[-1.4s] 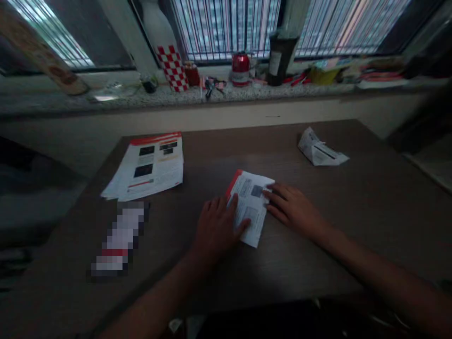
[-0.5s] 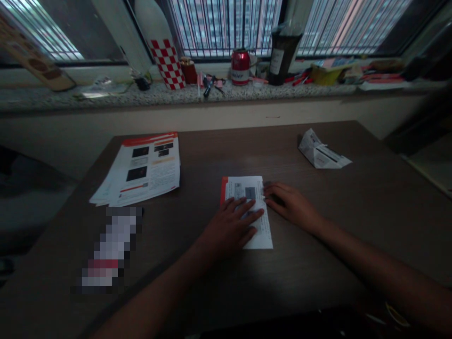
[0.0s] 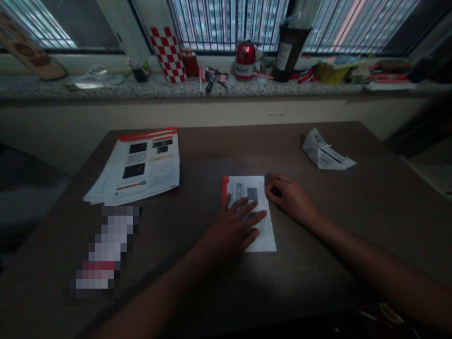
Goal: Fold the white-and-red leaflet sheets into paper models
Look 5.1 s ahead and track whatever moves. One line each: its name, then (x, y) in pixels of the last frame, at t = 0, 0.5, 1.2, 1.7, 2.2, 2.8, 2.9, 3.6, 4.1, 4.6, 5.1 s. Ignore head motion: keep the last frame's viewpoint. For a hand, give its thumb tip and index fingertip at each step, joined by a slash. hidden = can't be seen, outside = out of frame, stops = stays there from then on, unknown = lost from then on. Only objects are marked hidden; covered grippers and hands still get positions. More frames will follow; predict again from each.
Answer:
folded white-and-red leaflet sheet: (248, 211) (248, 211) (241, 206) stops
left hand: (258, 233)/(266, 214) (257, 232)/(265, 213) (251, 225)/(254, 205) stops
right hand: (268, 192)/(268, 194) (265, 172)/(265, 175) (258, 184)/(259, 183) (264, 205)/(264, 205) (270, 231)/(270, 232) (269, 217)/(271, 216) (267, 212)/(268, 211) (258, 181)/(259, 183) (256, 168)/(256, 170) (256, 175)/(256, 175) (260, 192)/(261, 191)

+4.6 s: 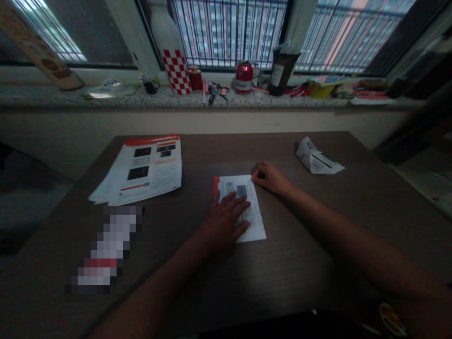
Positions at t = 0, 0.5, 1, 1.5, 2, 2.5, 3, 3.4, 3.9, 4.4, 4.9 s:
folded white-and-red leaflet sheet: (237, 207) (237, 207) (237, 207) (238, 207) (237, 208) (237, 206) (244, 202) (244, 199) stops
left hand: (248, 225)/(251, 206) (247, 225)/(251, 206) (247, 225)/(251, 206) (247, 225)/(251, 206) (246, 224)/(250, 206) (246, 224)/(250, 205) (247, 243)/(253, 216) (236, 220)/(249, 216) (239, 211)/(245, 208) (236, 202)/(234, 188) (236, 202)/(235, 189)
right hand: (253, 179)/(254, 179) (257, 195)/(258, 194) (263, 218)/(262, 217) (267, 236)/(266, 234) (267, 243)/(260, 228) (267, 238)/(262, 236) (278, 218)/(276, 220) (284, 206)/(277, 209) (268, 207)/(267, 208) (264, 201)/(269, 206) (262, 192)/(263, 189)

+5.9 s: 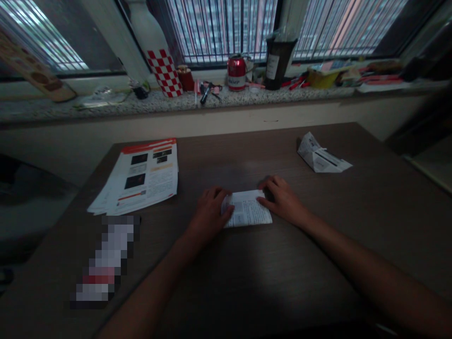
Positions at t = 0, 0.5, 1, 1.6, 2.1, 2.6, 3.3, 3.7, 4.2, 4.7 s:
left hand: (231, 206)/(232, 196) (230, 205)/(231, 196) (230, 202)/(230, 199) (230, 203)/(230, 200) (230, 203)/(230, 199) (230, 203)/(228, 200) (230, 203)/(227, 199) (230, 202)/(227, 200) (229, 204)/(238, 199) (241, 216)/(244, 206)
right hand: (260, 198)/(259, 191) (259, 197)/(260, 191) (258, 199)/(260, 194) (261, 197)/(261, 193) (261, 198)/(262, 193) (261, 197)/(262, 193) (260, 197)/(261, 194) (260, 197)/(261, 194) (257, 200)/(255, 201) (257, 200)/(256, 200)

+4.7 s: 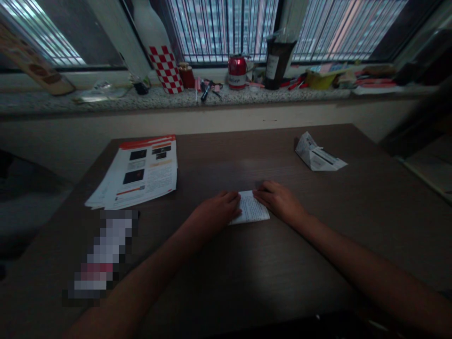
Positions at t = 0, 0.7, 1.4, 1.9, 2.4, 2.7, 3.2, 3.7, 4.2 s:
left hand: (239, 212)/(242, 202) (246, 212)/(248, 198) (245, 215)/(249, 198) (245, 216)/(248, 198) (239, 220)/(241, 198) (235, 222)/(238, 200) (236, 223)/(238, 200) (237, 223)/(237, 199) (239, 220)/(238, 199)
right hand: (255, 197)/(255, 197) (261, 200)/(252, 191) (250, 218)/(245, 194) (246, 218)/(246, 193) (248, 218)/(246, 193) (247, 219)/(245, 192) (251, 216)/(250, 191) (239, 221)/(238, 193) (249, 221)/(247, 194)

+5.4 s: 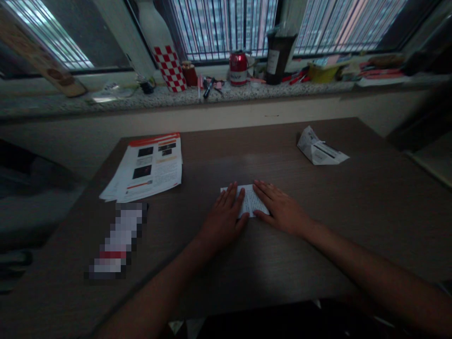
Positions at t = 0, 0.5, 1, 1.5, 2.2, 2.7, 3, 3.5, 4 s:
folded white-and-red leaflet sheet: (248, 201) (240, 185) (241, 186) (241, 185) (234, 181) (234, 183) (234, 182) (240, 185) (236, 187)
left hand: (247, 214)/(245, 191) (249, 218)/(252, 199) (241, 209)/(242, 197) (237, 201)/(243, 192) (224, 195)/(223, 188) (231, 203)/(238, 194) (235, 203)/(239, 192) (240, 213)/(245, 203) (240, 215)/(245, 209)
right hand: (254, 214)/(251, 187) (260, 200)/(257, 184) (263, 206)/(254, 197) (266, 201)/(259, 195) (266, 206)/(258, 198) (266, 205)/(259, 198) (266, 204)/(257, 195) (267, 189)/(265, 191) (248, 179)/(249, 181)

